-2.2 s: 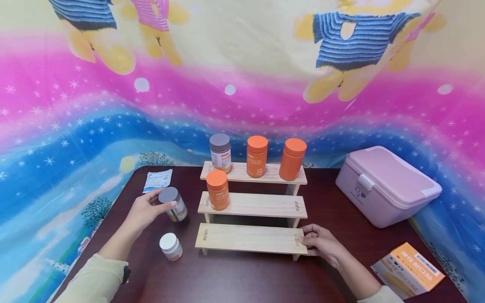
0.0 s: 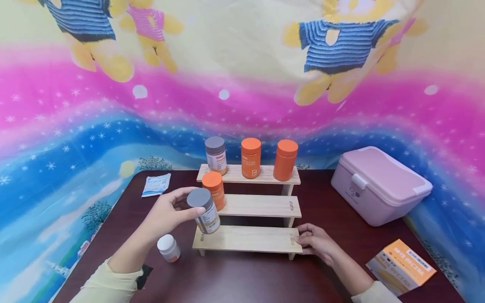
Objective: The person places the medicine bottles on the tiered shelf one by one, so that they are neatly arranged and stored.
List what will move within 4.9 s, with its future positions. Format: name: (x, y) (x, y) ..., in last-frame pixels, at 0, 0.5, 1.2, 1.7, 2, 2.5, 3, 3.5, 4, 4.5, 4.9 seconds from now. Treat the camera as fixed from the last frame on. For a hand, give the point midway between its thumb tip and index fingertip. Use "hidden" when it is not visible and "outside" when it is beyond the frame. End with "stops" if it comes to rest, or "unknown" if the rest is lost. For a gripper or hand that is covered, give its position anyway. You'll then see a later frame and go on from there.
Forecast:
gray-lidded bottle with yellow and white label: (204, 211) (231, 207) (250, 196) stops
left hand: (203, 200) (233, 195) (257, 185) (254, 181) (251, 178) (229, 170) (199, 180) (173, 196) (168, 213) (169, 228) (173, 239)

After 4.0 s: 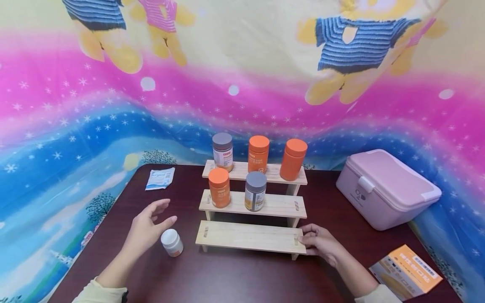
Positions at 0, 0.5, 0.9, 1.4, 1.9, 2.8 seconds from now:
small white medicine bottle: (172, 242) (172, 242) (173, 242) (171, 243) (179, 236) (239, 223)
left hand: (174, 209) (173, 223) (177, 234) (175, 239) (180, 229) (241, 217)

